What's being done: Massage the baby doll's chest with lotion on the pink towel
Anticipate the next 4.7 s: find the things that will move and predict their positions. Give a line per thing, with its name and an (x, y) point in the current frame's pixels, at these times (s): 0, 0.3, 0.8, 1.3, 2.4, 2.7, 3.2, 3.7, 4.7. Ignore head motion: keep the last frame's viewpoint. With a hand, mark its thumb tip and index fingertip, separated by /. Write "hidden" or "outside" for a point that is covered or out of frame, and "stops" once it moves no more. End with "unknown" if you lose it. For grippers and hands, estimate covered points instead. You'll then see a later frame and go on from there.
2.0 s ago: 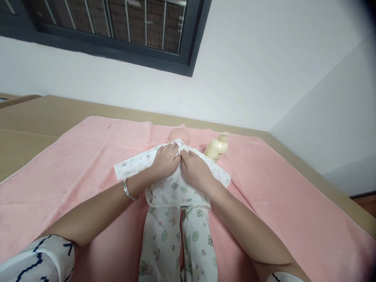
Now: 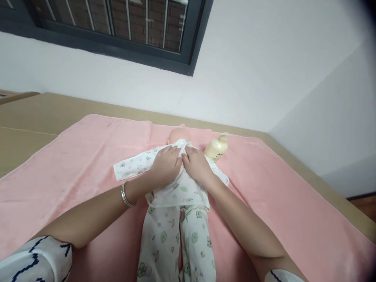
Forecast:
left hand: (180, 157)/(181, 149) (177, 155)/(176, 147) (177, 155)/(178, 147) (175, 152)/(176, 145) (176, 154)/(174, 145) (175, 155)/(175, 146) (176, 156)/(177, 147) (175, 161)/(177, 147) (183, 162)/(185, 152)
right hand: (185, 154)/(182, 155) (183, 156)/(181, 154) (180, 156)/(180, 150) (177, 159)/(180, 148) (181, 156)/(180, 147) (181, 160)/(181, 149) (187, 159)/(188, 157) (183, 154)/(180, 145) (198, 154)/(202, 144)

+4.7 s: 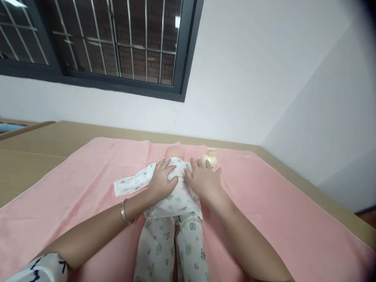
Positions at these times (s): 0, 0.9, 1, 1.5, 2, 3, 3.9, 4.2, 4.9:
left hand: (175, 175)/(177, 165) (195, 152)/(203, 154) (191, 156)/(201, 157) unknown
right hand: (187, 167)/(192, 158) (207, 157)/(208, 148) (204, 156)/(204, 147) (150, 213)/(150, 174) (143, 240)/(144, 187) (172, 171)/(171, 162) (168, 180)/(161, 170) (174, 171)/(170, 162) (176, 168)/(177, 161)

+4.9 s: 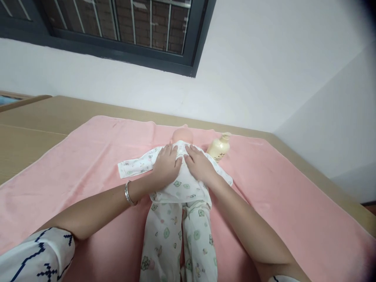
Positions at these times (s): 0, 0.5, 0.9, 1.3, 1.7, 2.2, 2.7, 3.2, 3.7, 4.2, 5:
left hand: (179, 157)/(177, 147) (177, 153)/(178, 146) (179, 154)/(179, 149) (183, 163)/(183, 153) (181, 157)/(179, 147) (181, 161)/(182, 152) (182, 159)/(181, 151) (181, 157)/(180, 149) (178, 153)/(176, 146) (178, 155)/(175, 144) (180, 160)/(177, 148)
right hand: (185, 154)/(185, 146) (185, 162)/(182, 153) (188, 158)/(185, 155) (188, 153)/(186, 153) (187, 154)/(186, 148) (186, 152)/(185, 148) (184, 153)/(186, 149) (184, 154)/(184, 151) (181, 158)/(185, 151) (182, 158)/(184, 150) (185, 156)/(187, 152)

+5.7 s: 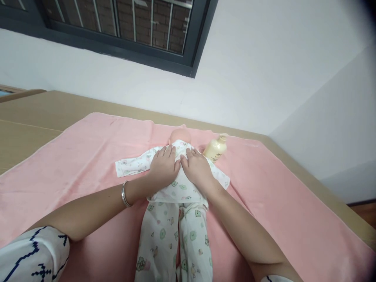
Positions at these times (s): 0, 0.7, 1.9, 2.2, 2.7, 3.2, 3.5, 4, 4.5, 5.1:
left hand: (178, 159)/(175, 147) (175, 153)/(172, 143) (171, 152)/(173, 143) (172, 153)/(174, 143) (179, 159)/(179, 148) (198, 147)/(212, 153) (202, 123)/(213, 131) unknown
right hand: (183, 156)/(187, 148) (183, 163)/(183, 158) (180, 156)/(178, 145) (178, 158)/(176, 146) (188, 153)/(186, 139) (226, 139)/(229, 123) (222, 144)/(218, 133) (162, 190)/(165, 152) (149, 221)/(154, 164) (177, 157)/(173, 146)

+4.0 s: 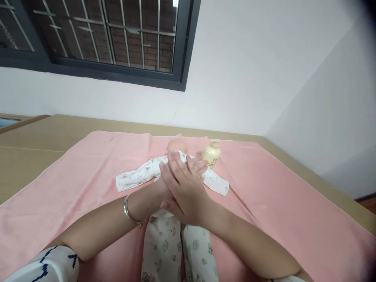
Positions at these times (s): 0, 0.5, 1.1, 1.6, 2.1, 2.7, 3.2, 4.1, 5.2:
right hand: (159, 198)/(159, 162) (147, 229)/(149, 174) (173, 165)/(169, 156) (175, 165)/(174, 156) (178, 162)/(178, 154) (181, 161)/(183, 153) (182, 161)/(185, 155) (180, 162)/(178, 161) (178, 166)/(178, 157)

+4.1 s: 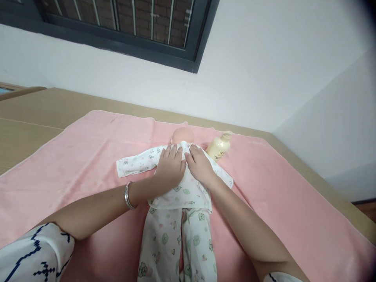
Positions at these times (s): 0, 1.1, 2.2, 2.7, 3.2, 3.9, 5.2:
left hand: (183, 161)/(182, 149) (180, 150)/(178, 144) (178, 150)/(178, 144) (179, 154)/(181, 148) (180, 158)/(181, 149) (178, 151)/(176, 147) (178, 155)/(179, 150)
right hand: (186, 152)/(184, 151) (184, 157)/(184, 147) (184, 154)/(187, 144) (184, 157)/(187, 147) (186, 153)/(189, 144) (182, 160)/(185, 150) (182, 158)/(181, 151)

